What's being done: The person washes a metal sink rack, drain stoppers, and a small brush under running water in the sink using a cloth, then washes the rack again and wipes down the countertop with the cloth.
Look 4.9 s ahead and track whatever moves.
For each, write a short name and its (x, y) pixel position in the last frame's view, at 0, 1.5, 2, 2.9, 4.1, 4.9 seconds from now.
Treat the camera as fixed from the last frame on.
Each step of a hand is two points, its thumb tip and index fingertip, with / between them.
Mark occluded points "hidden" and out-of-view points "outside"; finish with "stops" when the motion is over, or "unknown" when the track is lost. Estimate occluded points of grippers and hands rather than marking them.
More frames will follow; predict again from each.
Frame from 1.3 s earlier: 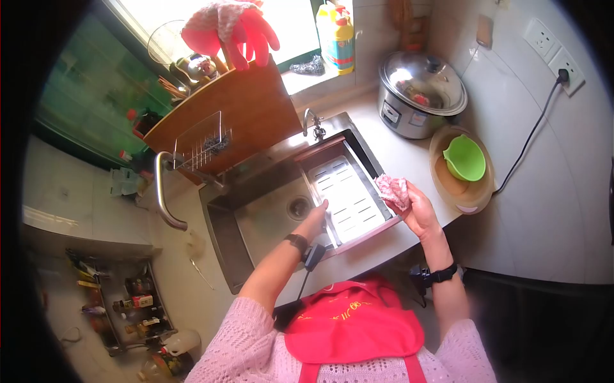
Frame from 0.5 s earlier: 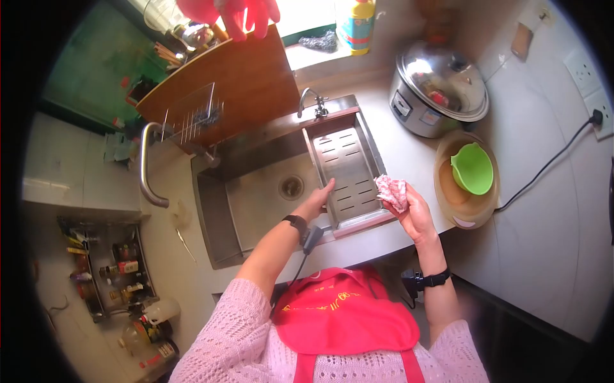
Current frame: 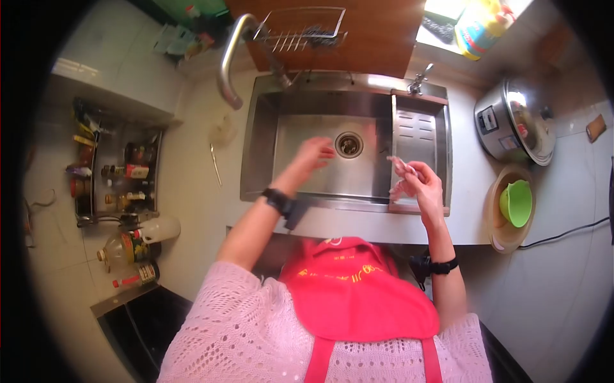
pink and white checked cloth: (402, 176) (240, 182) (258, 158) (279, 148) (287, 158) (274, 157)
slim metal knife: (215, 164) (215, 164) (215, 164) (215, 164) (298, 134) (262, 139)
whitish mesh scrubber: (222, 132) (222, 132) (222, 132) (222, 132) (301, 148) (290, 141)
left hand: (329, 139)/(331, 144) (208, 176)/(217, 176) (263, 147)/(259, 153) (278, 149)/(281, 150) (279, 140)/(288, 151) (274, 141)/(280, 140)
right hand: (410, 171)/(408, 166) (236, 174)/(244, 170) (244, 160)/(251, 158) (213, 152)/(202, 134) (294, 149)/(300, 147) (294, 83)/(287, 69)

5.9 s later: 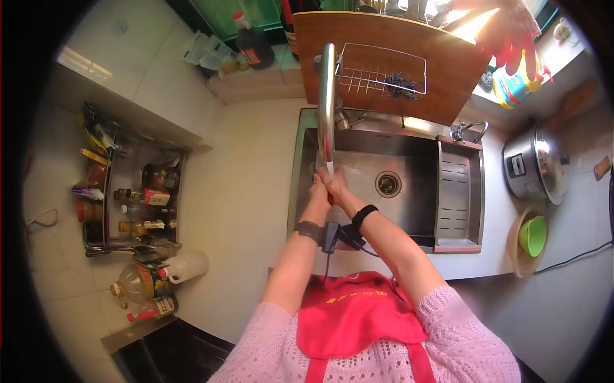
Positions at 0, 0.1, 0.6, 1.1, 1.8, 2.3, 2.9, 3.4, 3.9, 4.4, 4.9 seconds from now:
pink and white checked cloth: (329, 196) (329, 199) (330, 203) (323, 207) (343, 189) (332, 200) (340, 212) (336, 215) (347, 214) (352, 208) (363, 203)
slim metal knife: hidden hidden hidden (317, 189) (344, 168) (333, 177) (332, 194) (331, 203) (350, 195) (458, 209) (444, 221)
whitish mesh scrubber: (323, 174) (324, 174) (342, 180) (331, 175) (368, 146) (358, 139) (382, 169) (377, 51) (373, 69) stops
left hand: (324, 175)/(330, 179) (325, 175)/(330, 181) (325, 183)/(333, 188) (318, 193)/(324, 197) (342, 170)/(344, 179) (328, 179)/(334, 189) (342, 192)/(344, 200) (337, 198)/(337, 205) (354, 195)/(355, 204) (354, 196)/(352, 200) (362, 196)/(370, 189)
right hand: (320, 171)/(333, 167) (319, 169)/(330, 166) (334, 170)/(327, 183) (322, 173)/(320, 167) (359, 138)/(359, 147) (348, 139)/(348, 139) (370, 176)/(378, 177) (358, 49)/(368, 35) (365, 210)/(367, 221) (453, 223)/(452, 227) (373, 206)/(369, 200)

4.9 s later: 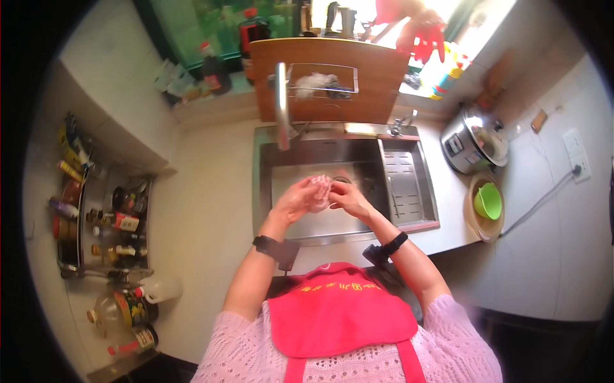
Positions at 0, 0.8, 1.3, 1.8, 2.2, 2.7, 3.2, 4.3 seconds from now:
pink and white checked cloth: (319, 191) (326, 203) (381, 250) (329, 249) (260, 258) (253, 265) (220, 265) (242, 229)
left hand: (317, 184)/(323, 179) (286, 193)/(291, 189) (276, 228)/(271, 221) (250, 253)/(247, 243) (242, 291)/(232, 277) (219, 306)/(206, 302) stops
right hand: (328, 192)/(324, 191) (339, 179)/(334, 185) (384, 243)/(383, 236) (331, 258)/(327, 236) (260, 265)/(252, 245) (265, 276)/(252, 285) (212, 283)/(200, 272) (250, 244)/(237, 231)

